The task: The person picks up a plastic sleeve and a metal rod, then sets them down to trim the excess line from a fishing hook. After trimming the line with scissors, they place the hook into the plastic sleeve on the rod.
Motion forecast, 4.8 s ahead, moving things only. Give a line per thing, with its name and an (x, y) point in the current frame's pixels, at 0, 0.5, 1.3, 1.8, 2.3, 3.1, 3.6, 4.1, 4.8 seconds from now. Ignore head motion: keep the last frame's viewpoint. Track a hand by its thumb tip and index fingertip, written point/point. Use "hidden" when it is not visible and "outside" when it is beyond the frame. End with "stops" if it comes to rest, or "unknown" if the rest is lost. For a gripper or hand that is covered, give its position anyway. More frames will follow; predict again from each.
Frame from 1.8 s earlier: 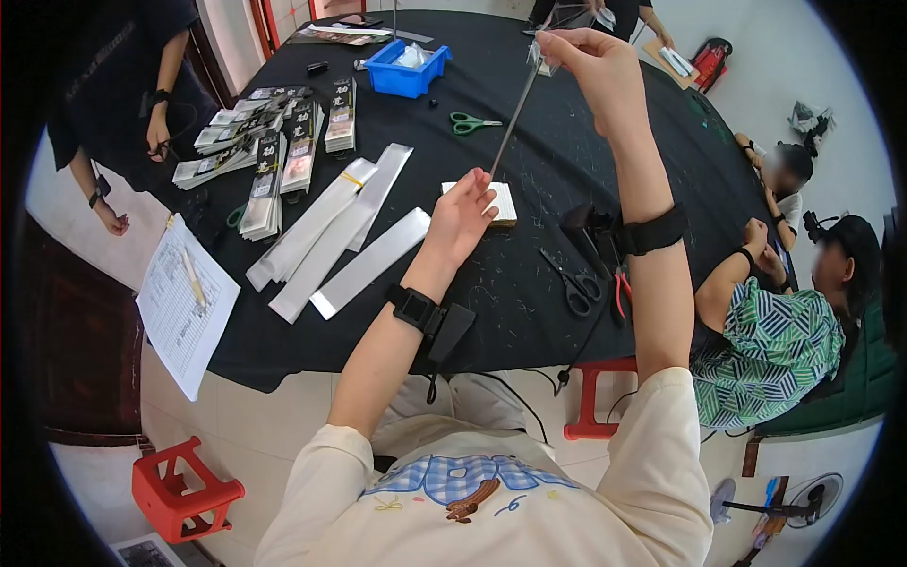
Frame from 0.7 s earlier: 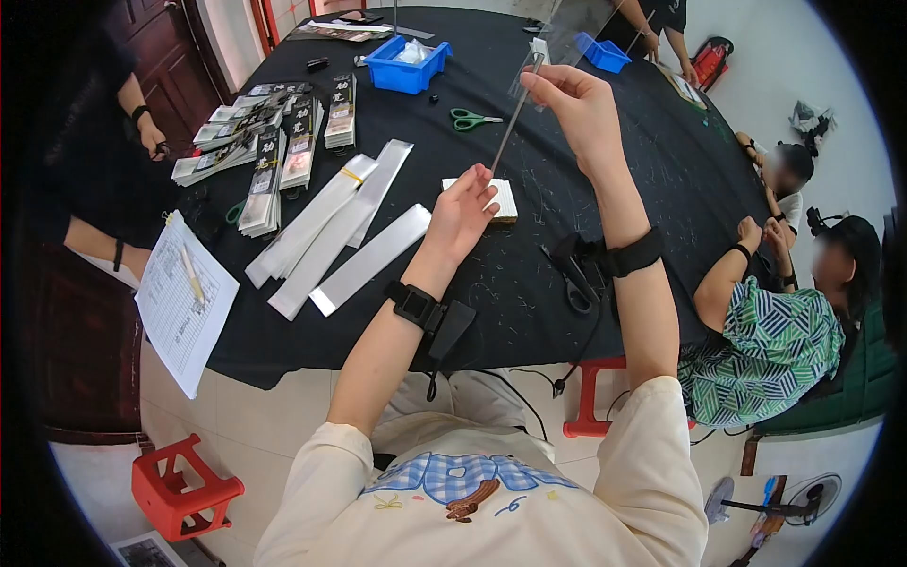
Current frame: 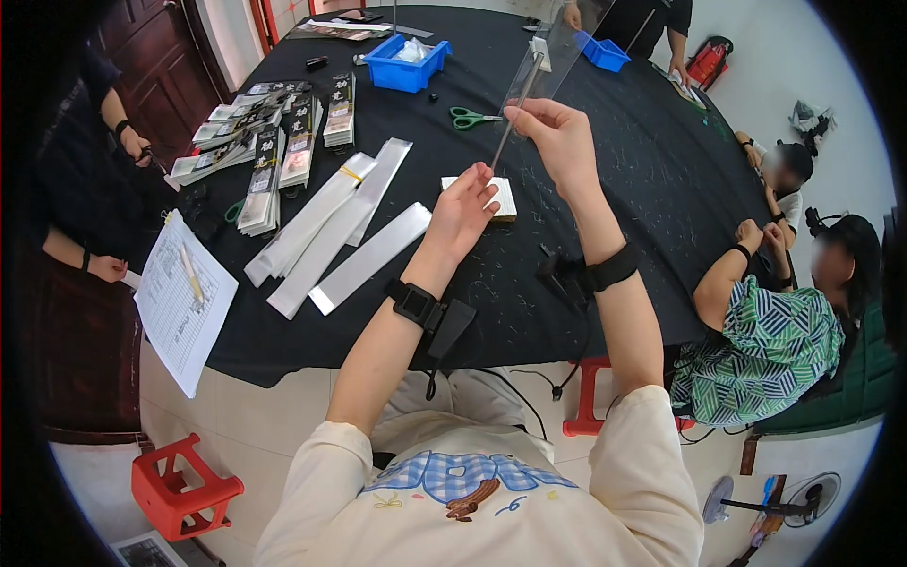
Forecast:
clear plastic sleeve: (541, 67) (532, 93) (507, 110) (507, 100) (481, 11) (417, 279) (403, 153) (391, 130) (405, 128)
right hand: (513, 113)/(510, 109) (499, 144)/(498, 140) (492, 160)/(493, 154) (491, 156)/(493, 149) (552, 119)/(600, 83) (385, 266)/(385, 269) (406, 126)/(401, 128) (394, 133)/(393, 135) (460, 298)/(464, 288)

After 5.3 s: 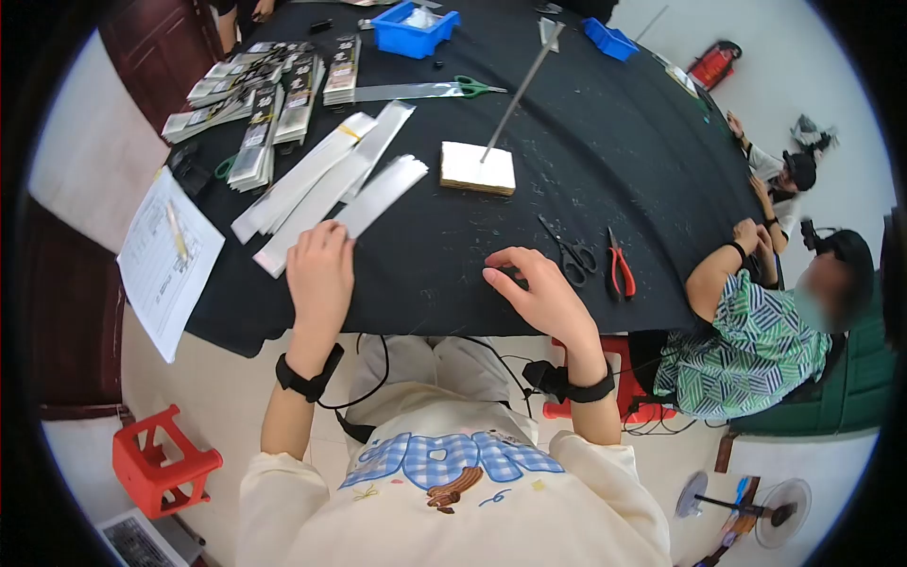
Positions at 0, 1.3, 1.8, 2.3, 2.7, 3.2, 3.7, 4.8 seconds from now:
fishing hook with green line: hidden (568, 193) (575, 194) (569, 195) (570, 202) (525, 268) (523, 270) (517, 276)
left hand: (350, 243)/(344, 233) (467, 328)/(473, 321) (467, 325)/(472, 317) (464, 323)/(470, 317) (470, 298)/(485, 266) (514, 279)/(519, 261) (514, 276)/(517, 274) (506, 283)/(505, 276)
right hand: (492, 275)/(495, 266) (571, 192)/(578, 198) (576, 194)/(582, 192) (573, 195)/(579, 196) (576, 203)/(574, 206) (531, 274)/(534, 276) (528, 266)/(523, 272) (529, 281)/(522, 279)

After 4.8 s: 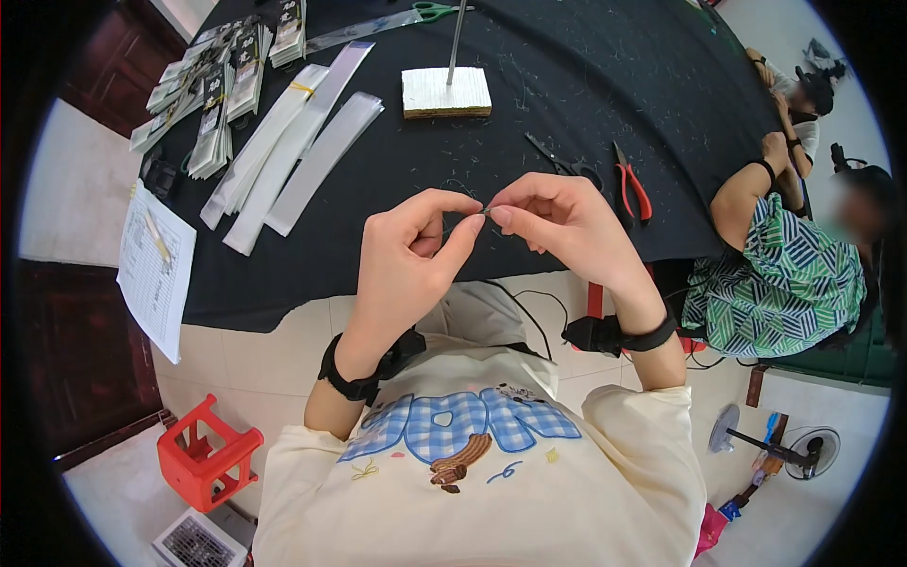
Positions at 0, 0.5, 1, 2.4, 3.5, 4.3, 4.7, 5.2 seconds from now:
fishing hook with green line: (486, 211) (486, 221) (473, 221) (476, 237) (569, 188) (583, 192) (583, 190) (550, 202)
left hand: (471, 222)/(471, 213) (472, 225)/(470, 218) (459, 219)/(462, 216) (462, 236)/(468, 238) (435, 232)/(449, 236) (435, 248)/(447, 243) (416, 254)/(429, 276) (375, 292)/(454, 306)
right hand: (500, 217)/(494, 215) (498, 230)/(494, 226) (495, 234)/(494, 220) (495, 241)/(492, 231) (581, 194)/(574, 186) (596, 194)/(588, 192) (597, 192)/(590, 188) (562, 205)/(559, 201)

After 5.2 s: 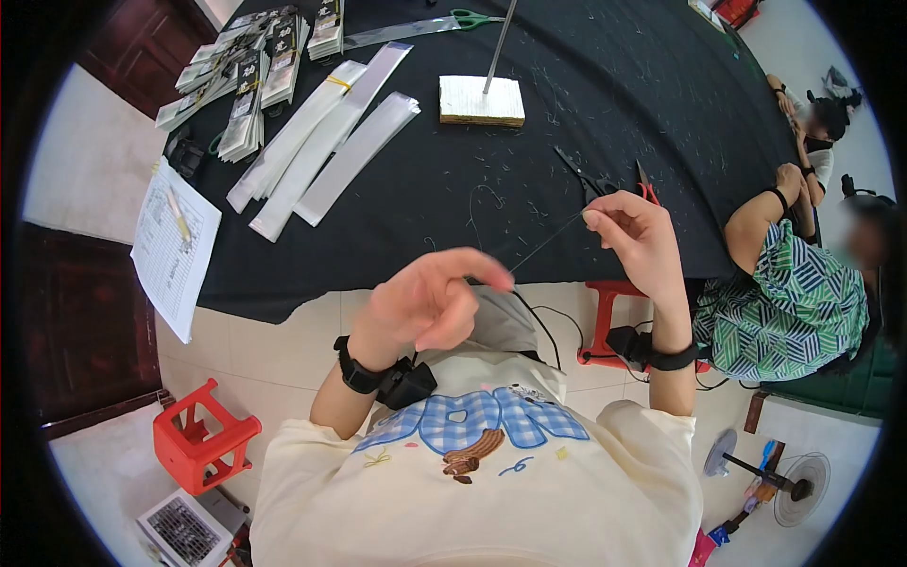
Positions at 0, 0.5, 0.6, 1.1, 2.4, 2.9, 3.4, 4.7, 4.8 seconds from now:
fishing hook with green line: (582, 213) (536, 227) (544, 220) (549, 274) (533, 253) (522, 254) (515, 260) (508, 277) (509, 278)
left hand: (420, 281)/(491, 302) (397, 343)/(483, 351) (393, 252)/(461, 224) (402, 192)/(433, 160) (507, 266)/(519, 252) (498, 262)/(512, 247) (495, 268)/(500, 255) (488, 284)/(490, 282) (489, 285)/(491, 282)
right hand: (590, 217)/(587, 213) (547, 230)/(547, 226) (556, 226)/(555, 221) (559, 280)/(559, 273) (542, 262)/(539, 252) (535, 262)/(527, 251) (528, 272)/(524, 256) (519, 284)/(517, 262) (521, 285)/(518, 265)

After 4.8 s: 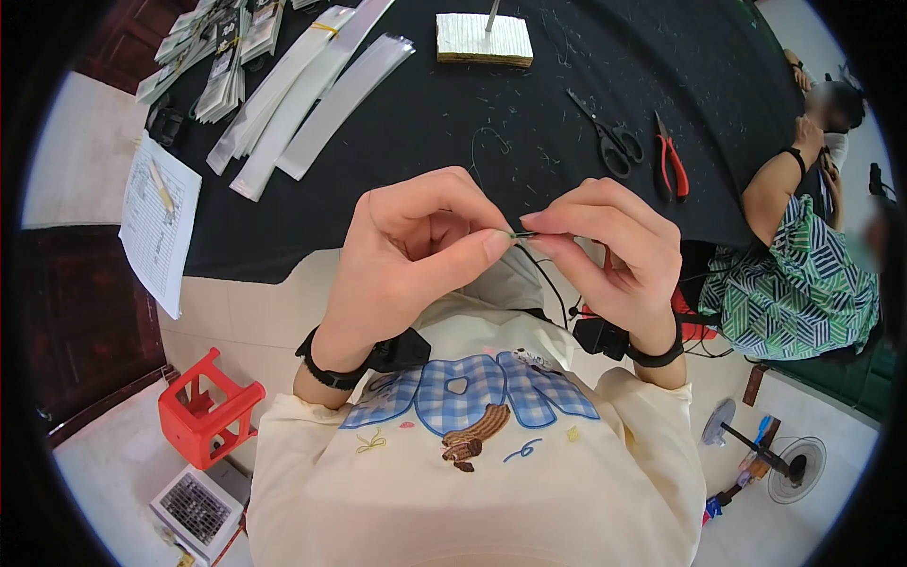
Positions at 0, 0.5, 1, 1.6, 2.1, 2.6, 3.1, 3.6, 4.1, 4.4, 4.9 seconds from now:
fishing hook with green line: (522, 235) (525, 237) (519, 229) (514, 230) (510, 206) (509, 206) (503, 207) (507, 210) (503, 210) (502, 208) (491, 201)
left hand: (497, 244)/(500, 241) (499, 244)/(506, 239) (489, 233)/(488, 238) (498, 235)/(497, 235) (480, 202)/(490, 218) (488, 206)/(496, 216) (489, 212)/(486, 225) (490, 211)/(486, 224) (496, 219)/(490, 230) (493, 218)/(489, 226) (492, 206)/(484, 219)
right hand: (536, 244)/(534, 220) (542, 240)/(541, 222) (534, 237)/(536, 213) (533, 230)/(532, 213) (541, 223)/(551, 211) (527, 223)/(534, 202) (533, 238)/(530, 204) (528, 235)/(535, 211) (534, 240)/(530, 211) (531, 235)/(527, 213) (517, 230)/(518, 215)

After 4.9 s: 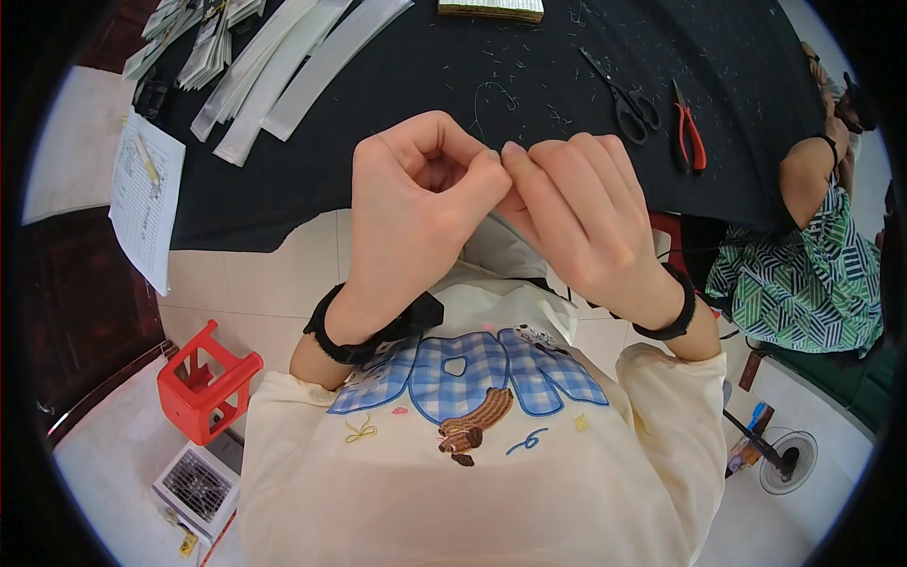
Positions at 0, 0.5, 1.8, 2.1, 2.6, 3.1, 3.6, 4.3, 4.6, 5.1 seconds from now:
fishing hook with green line: (500, 155) (507, 161) (511, 171) (508, 170) (518, 163) (527, 179) (524, 143) (540, 99) (554, 105) (558, 129)
left hand: (501, 160)/(492, 175) (499, 166)/(488, 179) (502, 178)/(499, 185) (499, 175)/(495, 186) (497, 167)/(494, 170) (513, 186)/(514, 183) (509, 148)/(514, 153) (519, 92)/(528, 105) (525, 102)/(537, 113) (538, 130)/(545, 135)
right hand: (529, 190)/(532, 171) (530, 195)/(530, 169) (530, 188)/(532, 170) (531, 190)/(535, 169) (548, 176)/(543, 148) (551, 189)/(547, 168) (688, 134)/(688, 121) (622, 110)/(620, 85) (589, 144)/(597, 98) (582, 138)/(580, 117)

